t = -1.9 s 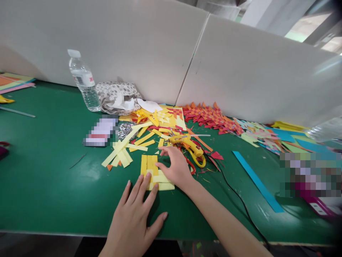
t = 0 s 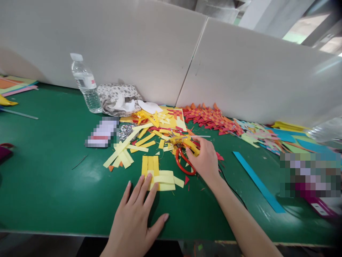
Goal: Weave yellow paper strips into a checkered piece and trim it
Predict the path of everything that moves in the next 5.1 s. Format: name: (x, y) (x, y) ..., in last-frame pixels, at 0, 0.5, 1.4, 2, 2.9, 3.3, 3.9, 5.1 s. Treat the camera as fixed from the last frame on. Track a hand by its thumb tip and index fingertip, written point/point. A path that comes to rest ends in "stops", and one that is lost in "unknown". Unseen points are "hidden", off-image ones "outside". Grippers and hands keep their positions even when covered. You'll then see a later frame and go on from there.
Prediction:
yellow hot glue gun: (186, 143) (189, 139) (176, 158) (177, 158) (184, 151) stops
left hand: (163, 214)/(160, 182) (163, 214)/(156, 180) (163, 214)/(157, 180) (164, 214)/(156, 181) (164, 216)/(154, 179) (165, 219)/(156, 180) stops
right hand: (188, 149)/(192, 140) (190, 147)/(197, 138) (188, 166)/(185, 160) (187, 168)/(187, 159) (189, 161)/(194, 150) (179, 168)/(178, 162) (171, 175)/(173, 168) (173, 178)/(175, 171)

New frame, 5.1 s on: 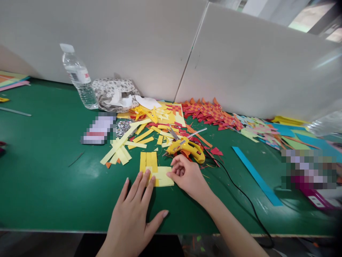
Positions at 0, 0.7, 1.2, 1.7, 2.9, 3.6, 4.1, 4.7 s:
yellow woven paper piece: (153, 171) (152, 168) (153, 172) (145, 170) (153, 172) stops
yellow hot glue gun: (185, 147) (185, 147) (185, 147) (185, 147) (180, 147) (164, 149) stops
right hand: (171, 174)/(174, 167) (170, 193)/(155, 183) (166, 155)/(161, 150) (144, 162)/(142, 158) (185, 153)/(192, 147) (174, 156)/(175, 152) (174, 155)/(177, 156) (172, 157)/(177, 158)

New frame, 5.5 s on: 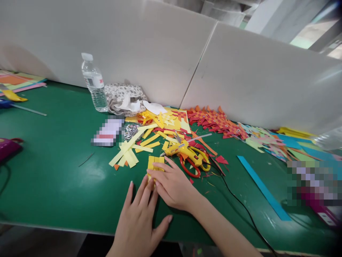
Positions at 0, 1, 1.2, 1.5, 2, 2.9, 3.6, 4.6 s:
yellow woven paper piece: (156, 168) (153, 167) (153, 167) (159, 195) (124, 166) (158, 160) (164, 156) (158, 165)
left hand: (167, 217)/(161, 186) (169, 215)/(160, 186) (168, 217)/(161, 186) (158, 236)/(158, 202) (114, 181)/(111, 172) (152, 163)/(144, 147) (165, 161)/(166, 152) (162, 161)/(159, 153)
right hand: (158, 183)/(148, 174) (152, 183)/(148, 169) (153, 183)/(147, 170) (182, 167)/(179, 163) (183, 170)/(178, 166) (167, 177)/(177, 154) (183, 156)/(188, 143) (166, 170)/(172, 154)

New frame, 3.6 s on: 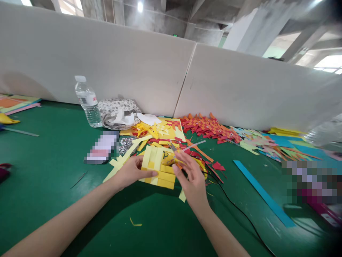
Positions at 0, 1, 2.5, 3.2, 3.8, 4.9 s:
yellow woven paper piece: (157, 169) (151, 179) (142, 185) (152, 177) (154, 189) (151, 190)
left hand: (157, 174)/(159, 165) (155, 175)/(153, 166) (146, 178)/(148, 162) (147, 165)/(144, 157) (152, 196)/(155, 184) (141, 190)/(146, 187)
right hand: (175, 168)/(179, 154) (160, 184)/(165, 166) (156, 192)/(163, 193) (164, 184)/(168, 191) (159, 185)/(163, 191) (167, 188)/(166, 198)

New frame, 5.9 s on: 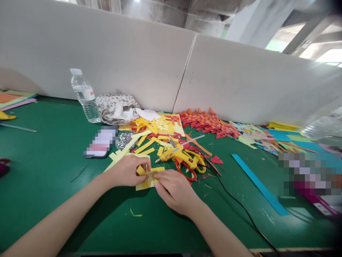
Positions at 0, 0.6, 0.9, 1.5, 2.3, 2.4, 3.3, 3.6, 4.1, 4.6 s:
left hand: (146, 175)/(148, 173) (148, 176)/(146, 173) (147, 175)/(152, 173) (145, 177)/(145, 174) (146, 176)/(149, 171) (145, 176)/(149, 171) (145, 176)/(150, 166) (145, 176)/(149, 168) (147, 173)/(151, 158) (148, 174)/(150, 169)
right hand: (158, 184)/(153, 185) (178, 160)/(182, 154) (179, 160)/(182, 155) (161, 190)/(151, 182) (174, 167)/(174, 160) (176, 163)/(180, 154) (159, 193)/(152, 188) stops

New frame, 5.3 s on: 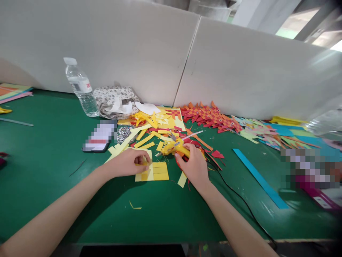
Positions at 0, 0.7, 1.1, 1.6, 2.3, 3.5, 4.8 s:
yellow hot glue gun: (175, 148) (171, 152) (170, 151) (171, 151) (171, 150) (169, 150) (183, 145)
left hand: (148, 167)/(149, 165) (147, 168)/(149, 164) (147, 168)/(149, 165) (147, 168)/(149, 165) (147, 168)/(149, 165) (151, 161)/(150, 165) (149, 170)/(149, 164)
right hand: (178, 154)/(183, 147) (176, 158)/(180, 154) (178, 157)/(180, 154) (177, 157)/(181, 156) (178, 156)/(182, 159) (177, 157)/(182, 160) (168, 180)/(158, 178)

